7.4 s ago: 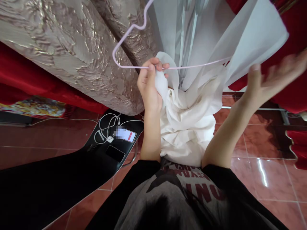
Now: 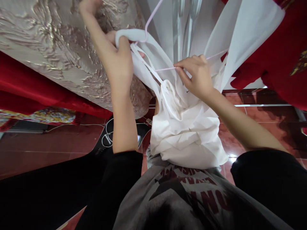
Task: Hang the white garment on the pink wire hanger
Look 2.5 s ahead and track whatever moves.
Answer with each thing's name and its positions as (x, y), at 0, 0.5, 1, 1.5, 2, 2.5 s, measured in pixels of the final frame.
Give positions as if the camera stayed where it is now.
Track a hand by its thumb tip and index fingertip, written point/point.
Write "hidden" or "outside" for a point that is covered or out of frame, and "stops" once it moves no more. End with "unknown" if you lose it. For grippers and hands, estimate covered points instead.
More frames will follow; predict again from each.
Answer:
left hand: (116, 50)/(95, 0) (141, 60)/(137, 37) (130, 64)/(125, 48) (136, 87)/(134, 80) (151, 70)/(148, 62) (153, 72)/(150, 69)
right hand: (178, 66)/(174, 70) (182, 68)/(179, 72) (182, 68)/(178, 74) (181, 69)/(177, 74) (184, 78)/(176, 62) (217, 69)/(216, 68)

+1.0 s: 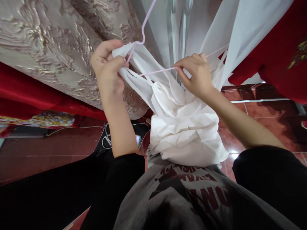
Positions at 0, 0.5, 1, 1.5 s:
pink wire hanger: (187, 51) (187, 50) (182, 47) (180, 47)
left hand: (125, 64)/(118, 47) (133, 87)/(130, 80) (146, 69)/(142, 60) (148, 71)/(145, 68)
right hand: (178, 66)/(175, 72) (176, 67)/(174, 72) (180, 76)/(172, 59) (214, 65)/(213, 64)

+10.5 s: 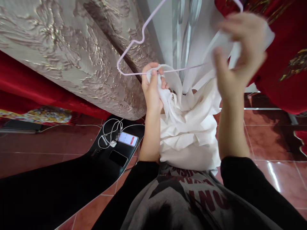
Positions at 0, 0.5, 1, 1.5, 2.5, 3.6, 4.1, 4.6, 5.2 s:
white garment: (189, 119) (188, 120) (188, 120) (188, 121) (188, 122) (188, 121) (189, 120) (187, 124) (182, 123)
pink wire hanger: (187, 52) (189, 56) (189, 57) (188, 57) (187, 59) (190, 58) (198, 56) (198, 54) (200, 57)
left hand: (154, 70)/(155, 66) (158, 71)/(159, 72) (159, 72)/(159, 73) (159, 72)/(159, 73) (158, 74)/(158, 74) (159, 74)/(158, 75) (159, 74)/(159, 74) (163, 75)/(163, 74) (133, 56)/(130, 41)
right hand: (226, 45)/(225, 26) (211, 77)/(227, 64) (234, 76)/(228, 79) (229, 73)/(234, 68) (212, 81)/(217, 73) (235, 65)/(233, 68) unknown

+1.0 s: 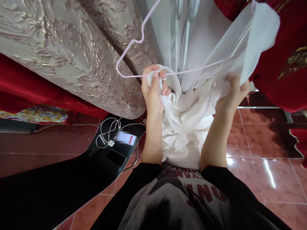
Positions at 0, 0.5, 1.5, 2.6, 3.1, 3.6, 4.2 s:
white garment: (187, 119) (187, 120) (186, 121) (187, 120) (188, 119) (186, 123) (180, 122)
pink wire hanger: (187, 54) (187, 55) (185, 57) (189, 56) (196, 54) (196, 52) (199, 55)
left hand: (157, 70)/(157, 71) (157, 71)/(157, 71) (156, 73)/(156, 73) (157, 72)/(156, 73) (157, 72)/(157, 72) (161, 73)/(161, 72) (130, 53)/(127, 37)
right hand: (232, 75)/(227, 77) (227, 72)/(232, 66) (211, 79)/(215, 72) (234, 63)/(231, 66) unknown

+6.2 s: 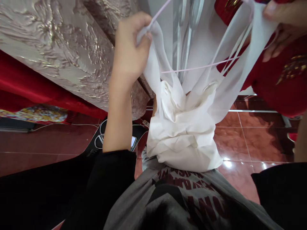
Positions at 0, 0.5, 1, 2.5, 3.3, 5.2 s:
white garment: (184, 120) (184, 122) hidden (188, 124) (187, 124) (183, 127)
pink wire hanger: (197, 51) (195, 53) (194, 54) (183, 61) stops
left hand: (149, 41)/(159, 36) (152, 50)/(155, 25) unknown

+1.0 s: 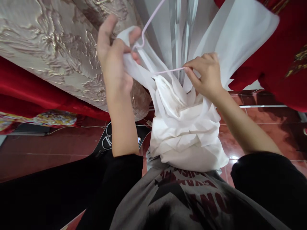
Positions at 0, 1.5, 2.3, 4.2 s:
white garment: hidden (189, 123) (187, 124) (184, 127)
pink wire hanger: (192, 51) (180, 60) stops
right hand: (186, 69)/(183, 72) (230, 73)/(224, 80) (233, 70)/(255, 56) (195, 69)/(190, 68)

